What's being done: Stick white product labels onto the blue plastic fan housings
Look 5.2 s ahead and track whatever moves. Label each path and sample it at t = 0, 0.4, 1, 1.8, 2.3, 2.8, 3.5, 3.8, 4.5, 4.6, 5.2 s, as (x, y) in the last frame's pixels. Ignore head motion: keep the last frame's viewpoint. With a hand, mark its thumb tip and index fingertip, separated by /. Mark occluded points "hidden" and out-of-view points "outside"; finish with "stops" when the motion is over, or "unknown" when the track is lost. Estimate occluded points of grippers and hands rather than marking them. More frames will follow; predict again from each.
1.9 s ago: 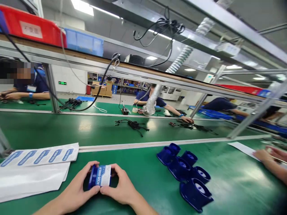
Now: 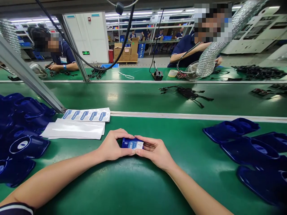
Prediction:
blue plastic fan housing: (132, 145) (133, 146) (133, 150) (134, 148) (133, 153) (130, 153) (136, 147) (136, 149) (133, 151) (133, 151) (136, 148)
left hand: (136, 153)/(135, 140) (138, 153)/(137, 140) (138, 144)/(140, 136) (133, 135)/(136, 130) (134, 141)/(137, 134) (131, 140)/(137, 135) (139, 163)/(135, 135) (132, 157)/(136, 140) (131, 162)/(132, 142) (132, 163)/(132, 142) (137, 168)/(131, 132)
right hand: (136, 151)/(135, 137) (137, 151)/(136, 138) (138, 150)/(136, 141) (130, 158)/(130, 139) (131, 145)/(135, 149) (130, 156)/(127, 145) (130, 149)/(137, 141) (132, 153)/(141, 146) (139, 151)/(141, 144) (140, 155)/(140, 142) (146, 145)/(136, 134)

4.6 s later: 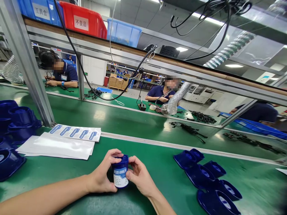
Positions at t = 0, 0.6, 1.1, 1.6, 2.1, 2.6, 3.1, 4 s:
blue plastic fan housing: (120, 171) (123, 168) (120, 164) (120, 163) (122, 163) (123, 160) (125, 157) (136, 146)
left hand: (117, 186)/(121, 161) (122, 189)/(121, 153) (112, 152)/(119, 146) (114, 158)/(120, 152) (118, 163)/(122, 152) (121, 177)/(118, 149) (121, 176)/(120, 151) (90, 133)/(90, 131)
right hand: (127, 174)/(127, 163) (132, 165)/(123, 155) (124, 166)/(124, 149) (119, 166)/(124, 151) (122, 163)/(127, 149) (127, 159)/(130, 147) (135, 153)/(130, 147) (117, 167)/(113, 162)

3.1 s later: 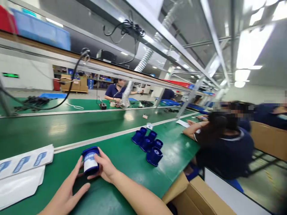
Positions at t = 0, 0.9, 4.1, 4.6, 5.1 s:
blue plastic fan housing: (91, 161) (103, 147) stops
sheet of product labels: (25, 162) outside (78, 167) (81, 171) (84, 176)
left hand: (87, 182)/(82, 158) (33, 158)/(33, 155) unknown
right hand: (96, 153)/(94, 149) (81, 176)/(76, 174) (87, 164)/(86, 164) unknown

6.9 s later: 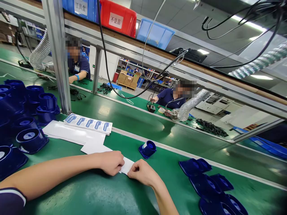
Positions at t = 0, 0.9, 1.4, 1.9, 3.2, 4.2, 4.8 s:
sheet of product labels: (112, 158) (113, 158) (118, 160) (121, 157) (123, 167) (124, 167) (121, 166)
left hand: (119, 168)/(117, 171) (120, 167)/(118, 171) (109, 165)/(111, 166) (103, 155)/(104, 158) (110, 176)/(109, 174) (105, 167)/(106, 169) (107, 164)/(105, 166)
right hand: (130, 176)/(131, 178) (129, 181)/(129, 174) (134, 167)/(135, 174) (140, 167)/(142, 174) (127, 171)/(128, 175) (126, 172)/(128, 175) (126, 170)/(126, 170)

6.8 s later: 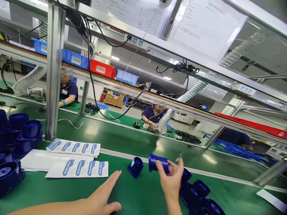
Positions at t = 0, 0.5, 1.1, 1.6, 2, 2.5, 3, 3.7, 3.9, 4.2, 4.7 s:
blue plastic fan housing: (159, 164) (117, 175) (114, 183) (114, 183) (115, 188) (112, 177) stops
white and blue product label: (179, 159) (128, 156) (130, 158) (125, 163) (133, 155) (129, 167) (122, 180) (120, 182) stops
left hand: (117, 209)/(120, 172) (111, 171)/(114, 160) (119, 202)/(114, 167) (120, 203)/(115, 170) (120, 208)/(119, 173) (118, 191)/(113, 165) (116, 188)/(114, 164) (116, 190)/(115, 165) stops
right hand: (158, 161)/(179, 159) (115, 190)/(130, 162) (118, 204)/(133, 164) (110, 191)/(125, 162) (122, 177)/(136, 160) (129, 178)/(131, 170) (125, 177)/(127, 182) (123, 182)/(126, 184) stops

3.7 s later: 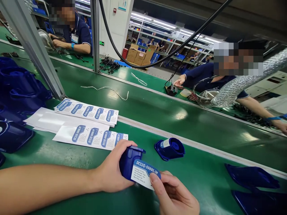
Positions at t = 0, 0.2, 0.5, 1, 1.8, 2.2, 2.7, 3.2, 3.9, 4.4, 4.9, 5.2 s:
blue plastic fan housing: (131, 162) (131, 163) (131, 163) (131, 163) (131, 163) (131, 163) (131, 163) (131, 163) (134, 171) (135, 178) (141, 151) (140, 160)
white and blue product label: (145, 174) (145, 174) (145, 174) (145, 173) (145, 172) (144, 172) (144, 171) (143, 173) (142, 176) (141, 187) (150, 153) (148, 163)
left hand: (137, 180)/(138, 148) (137, 180)/(137, 147) (137, 182)/(137, 148) (137, 182)/(137, 148) (138, 182)/(137, 148) (138, 181)/(137, 148) (138, 179)/(138, 148) (138, 179)/(138, 148) (130, 183)/(142, 158) (133, 186)/(146, 167) (138, 184)/(133, 152) (139, 177)/(135, 141)
right hand: (150, 176)/(155, 180) (149, 175)/(154, 180) (150, 175)/(154, 180) (150, 175)/(154, 180) (149, 173)/(153, 177) (149, 173)/(153, 178) (148, 173)/(152, 178) (162, 165)/(166, 155) (130, 180)/(141, 153) (139, 174)/(148, 169) (137, 164)/(144, 149) (136, 174)/(147, 155)

